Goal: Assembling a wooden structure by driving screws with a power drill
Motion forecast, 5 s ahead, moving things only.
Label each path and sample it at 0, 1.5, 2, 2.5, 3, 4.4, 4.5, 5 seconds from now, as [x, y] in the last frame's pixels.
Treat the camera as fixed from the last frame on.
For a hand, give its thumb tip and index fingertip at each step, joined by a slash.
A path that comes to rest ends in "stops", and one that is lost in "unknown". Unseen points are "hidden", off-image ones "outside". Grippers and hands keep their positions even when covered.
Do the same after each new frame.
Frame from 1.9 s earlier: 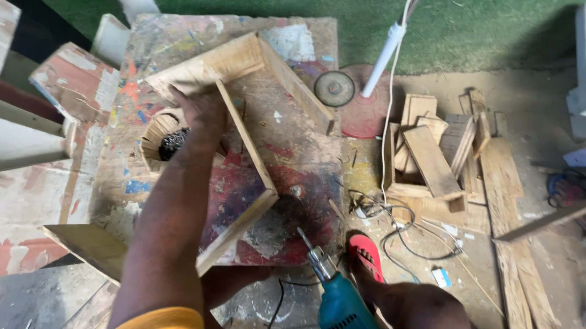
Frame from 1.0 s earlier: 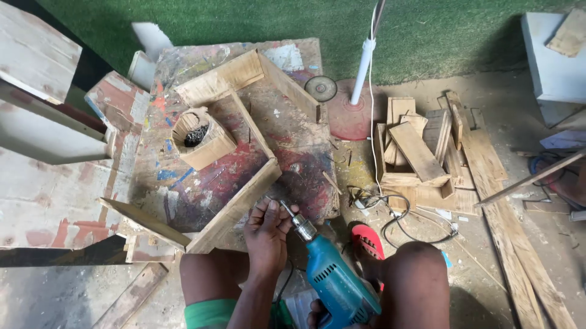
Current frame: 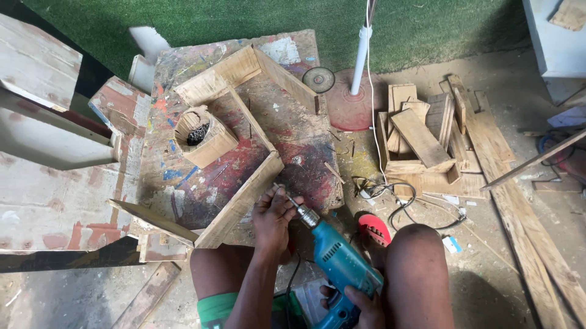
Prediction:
teal power drill: [342, 265] [322, 246] [323, 247] [325, 245] [318, 249] [311, 244] stops
three-plank wooden frame section: [238, 203] [258, 184] [260, 184] [260, 184] [258, 185] [234, 205] [233, 204] [230, 207]
small dark screw: [277, 186] hidden hidden hidden hidden [275, 169] stops
left hand: [281, 190]/[283, 189] [269, 135]/[257, 137] [270, 136]/[257, 138] [269, 136]/[256, 138] [269, 139]/[259, 143] [257, 145]/[274, 147] [256, 145]/[268, 148] [259, 152]/[263, 152]
right hand: [346, 285]/[345, 269] [316, 267]/[305, 255] [317, 267]/[307, 249] [318, 266]/[308, 251] [309, 270]/[301, 254] [303, 263]/[296, 252] [304, 261]/[294, 253] [304, 258]/[296, 251]

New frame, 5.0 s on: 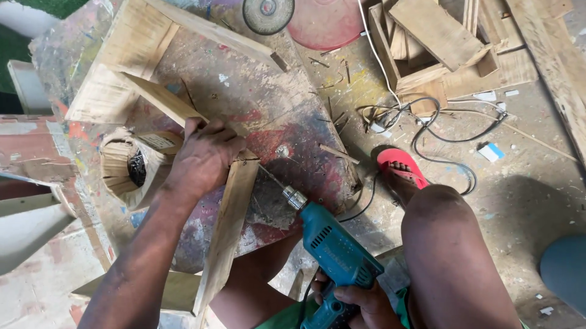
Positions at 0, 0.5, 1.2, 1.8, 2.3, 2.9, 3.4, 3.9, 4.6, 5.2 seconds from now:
teal power drill: [337, 256] [340, 249] [341, 247] [341, 246] [337, 243] [337, 244] [336, 249] stops
three-plank wooden frame section: [227, 230] [231, 220] [229, 219] [229, 217] [230, 215] [229, 215] [227, 215] [225, 219] stops
left hand: [230, 158]/[235, 156] [223, 155]/[240, 147] [225, 156]/[233, 151] [226, 155]/[235, 148] [225, 155]/[230, 153] [227, 154]/[232, 150] [219, 155]/[221, 158] [223, 167]/[224, 165] stops
right hand: [337, 289]/[323, 270] [340, 282]/[328, 269] [344, 280]/[332, 262] [341, 282]/[332, 266] [335, 276]/[327, 259] [332, 277]/[332, 255] [330, 281]/[335, 254] [320, 286]/[318, 280] [324, 285]/[322, 280] [326, 285]/[326, 267]

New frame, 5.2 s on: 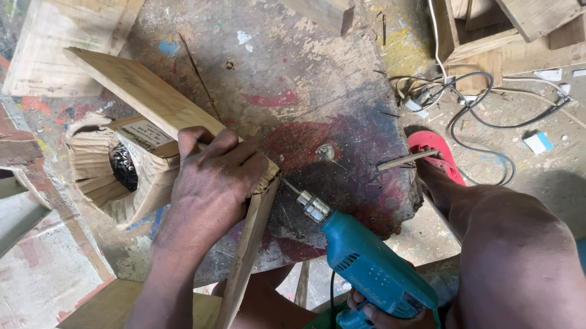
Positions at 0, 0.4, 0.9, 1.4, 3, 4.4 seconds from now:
teal power drill: [374, 268] [369, 264] [393, 273] [436, 265] outside [127, 292]
three-plank wooden frame section: [248, 249] [248, 248] [244, 259] [248, 233] [249, 242] [249, 242]
left hand: [250, 180]/[248, 180] [241, 177]/[249, 175] [244, 175]/[264, 161] [266, 265]/[228, 234] outside [134, 313]/[99, 306]
right hand: [364, 310]/[361, 287] [363, 301]/[378, 254] [393, 328]/[374, 291] [441, 318]/[407, 282] outside [359, 207]/[336, 181]

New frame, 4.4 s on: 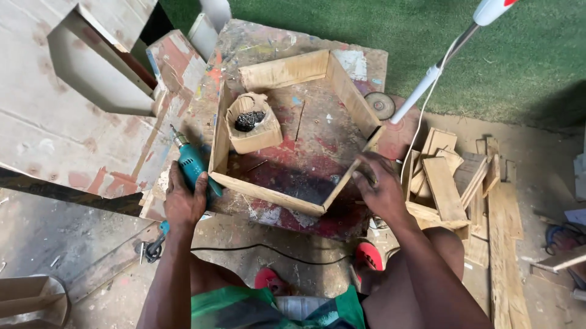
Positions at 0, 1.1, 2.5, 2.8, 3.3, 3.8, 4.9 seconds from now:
teal power drill: [190, 169] [204, 262] [305, 134] stops
three-plank wooden frame section: [267, 194] [267, 194] [261, 192] [239, 192] [236, 191] stops
left hand: [203, 173]/[173, 163] [168, 258]/[204, 213] [320, 211]/[320, 199] [311, 217]/[303, 206] [307, 222]/[296, 203] [307, 219]/[295, 214] [315, 213]/[295, 213]
right hand: [355, 175]/[356, 155] [287, 315]/[269, 267] [367, 114]/[368, 115] [364, 128]/[372, 128] [366, 141]/[364, 104] [352, 145]/[349, 132] [352, 147]/[353, 146]

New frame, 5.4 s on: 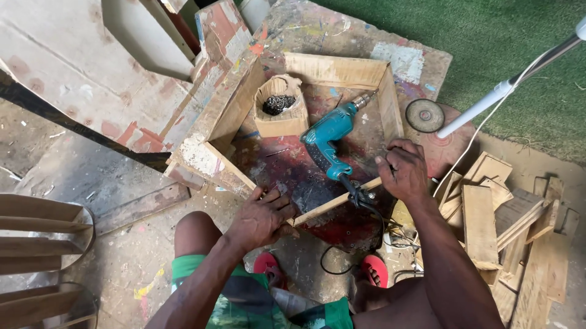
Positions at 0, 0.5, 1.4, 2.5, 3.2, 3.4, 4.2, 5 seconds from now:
two-plank wooden frame section: [384, 75] [384, 75] [384, 75] [384, 75] [390, 80] [398, 81] [423, 84] [425, 83]
left hand: [299, 238]/[290, 215] [298, 234]/[287, 212] [292, 224]/[291, 210] [318, 208]/[318, 200] [391, 183]/[385, 179] [399, 181]/[394, 175] [396, 179]/[387, 181] [390, 176]/[377, 174]
right hand: [379, 155]/[390, 170] [385, 162]/[395, 176] [385, 166]/[393, 178] [415, 156]/[416, 147] [393, 150]/[401, 133] [396, 151]/[401, 132] [405, 149]/[409, 138] [400, 195]/[395, 187]

